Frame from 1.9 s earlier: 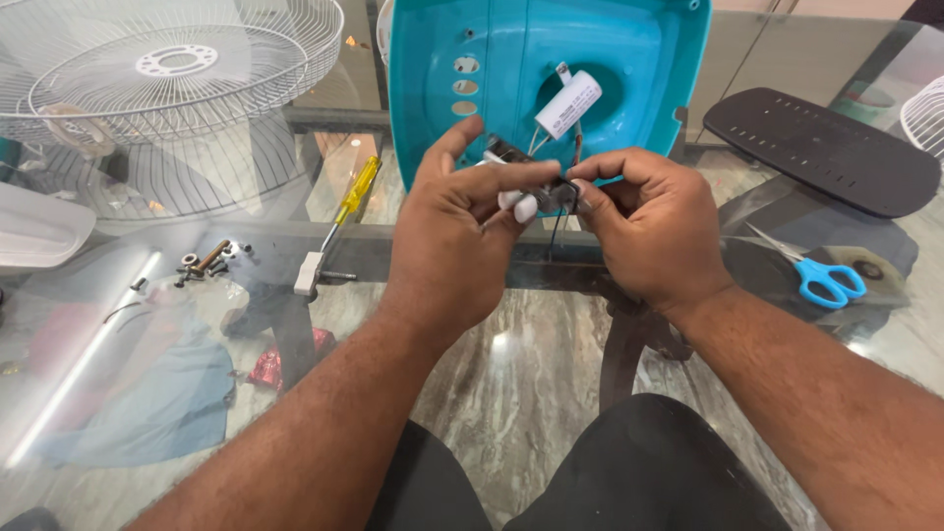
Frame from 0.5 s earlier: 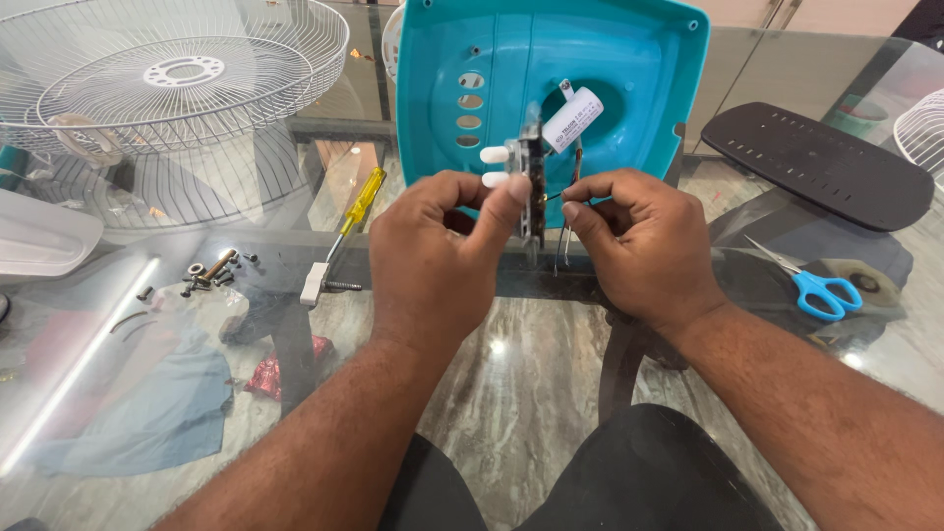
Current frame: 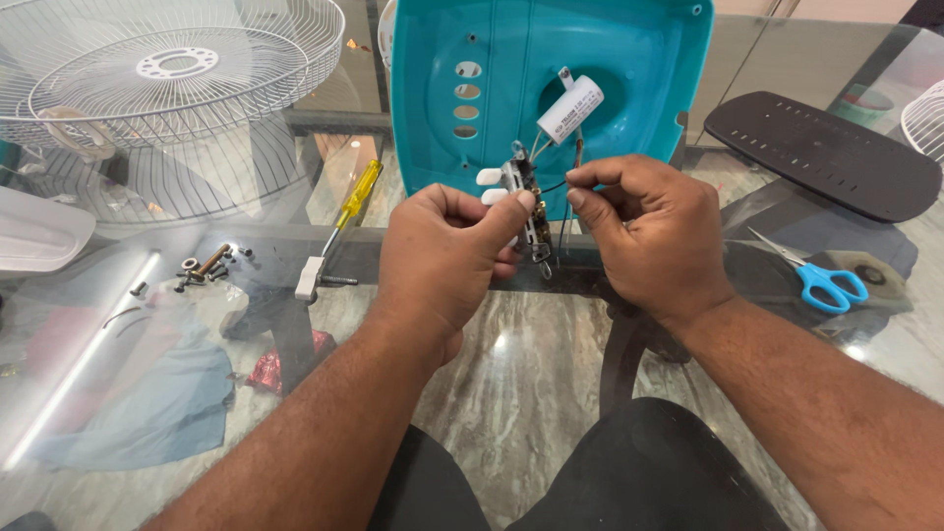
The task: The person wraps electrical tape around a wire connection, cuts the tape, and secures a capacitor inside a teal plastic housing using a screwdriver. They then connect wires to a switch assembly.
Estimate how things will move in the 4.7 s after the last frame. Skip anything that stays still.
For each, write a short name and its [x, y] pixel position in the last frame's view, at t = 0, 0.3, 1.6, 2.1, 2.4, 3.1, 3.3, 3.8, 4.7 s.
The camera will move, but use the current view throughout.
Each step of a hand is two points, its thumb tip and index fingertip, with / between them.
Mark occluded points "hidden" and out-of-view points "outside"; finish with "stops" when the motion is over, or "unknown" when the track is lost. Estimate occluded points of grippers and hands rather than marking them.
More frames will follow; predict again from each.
push-button switch assembly: [527, 207] [533, 221] [542, 225] stops
thin colored motor wires: [572, 180] [569, 180] [575, 165] stops
left hand: [527, 195]/[495, 218] [534, 197]/[499, 195] [565, 213]/[507, 188] [570, 218]/[507, 191] [569, 217]/[507, 193] [569, 215]/[506, 188] [569, 216]/[505, 188] [571, 215]/[509, 191] [576, 235]/[514, 200]
right hand: [572, 195]/[576, 182] [564, 201]/[567, 188] [557, 204]/[565, 193] [559, 207]/[567, 192] [558, 208]/[567, 194] [558, 209]/[564, 197] [557, 211]/[565, 200] [558, 209]/[565, 197] [565, 210]/[560, 192]

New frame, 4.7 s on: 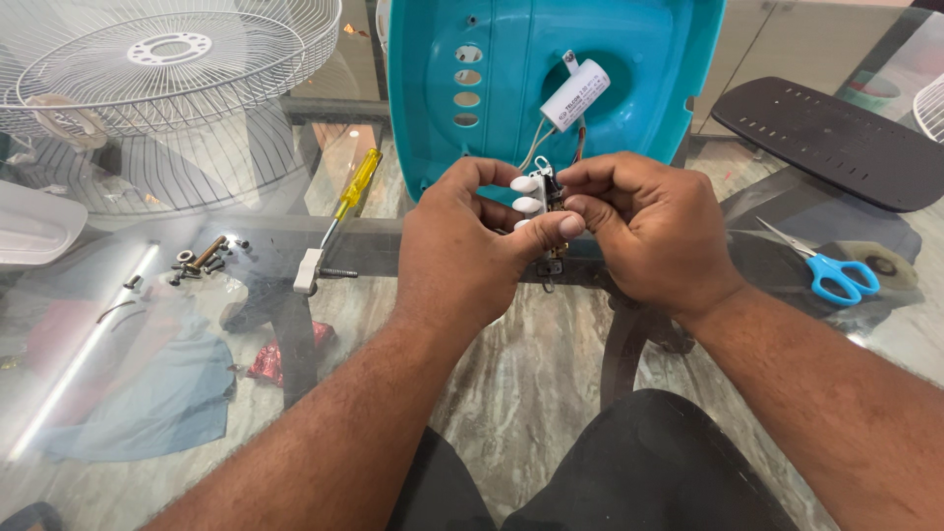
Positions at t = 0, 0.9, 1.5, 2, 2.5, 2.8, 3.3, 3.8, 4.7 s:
thin colored motor wires: [578, 150] [576, 156] [564, 171] [565, 166] [559, 164] stops
left hand: [581, 227]/[518, 190] [559, 219]/[514, 194] [555, 223]/[511, 185] [560, 220]/[522, 191] [556, 216]/[512, 186] [557, 225]/[514, 186] [577, 240]/[509, 193] [589, 258]/[524, 200] [575, 232]/[516, 195]
right hand: [570, 201]/[565, 182] [578, 178]/[569, 184] [577, 182]/[579, 188] [574, 176]/[566, 188] [568, 194]/[559, 207] [566, 190]/[565, 209] [563, 208]/[556, 220] [558, 205]/[564, 209] [559, 221]/[558, 223]

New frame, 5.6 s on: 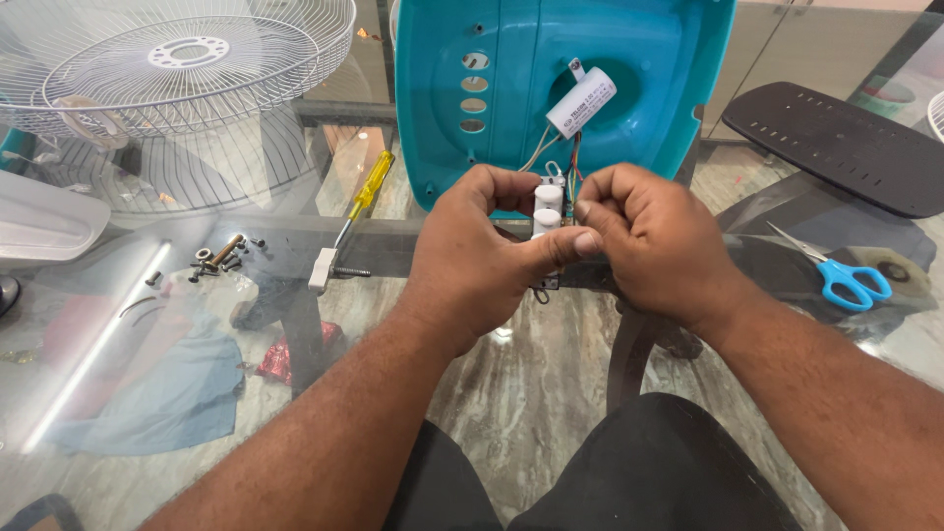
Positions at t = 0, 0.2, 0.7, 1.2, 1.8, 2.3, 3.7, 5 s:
push-button switch assembly: [547, 227] [546, 222] [541, 216] [526, 206] [537, 230] [542, 233] [564, 252] [549, 246]
left hand: [593, 241]/[539, 199] [580, 215]/[537, 186] [540, 185]/[530, 187] [520, 177]/[508, 175] [532, 214]/[504, 196] [553, 227]/[542, 174] [557, 203]/[544, 210] [544, 295]/[526, 193]
right hand: [581, 206]/[582, 209] [581, 218]/[585, 218] [576, 229]/[572, 203] [595, 204]/[590, 206] [584, 210]/[579, 201] [585, 213]/[600, 191] [567, 208]/[573, 197] [580, 225]/[575, 220]

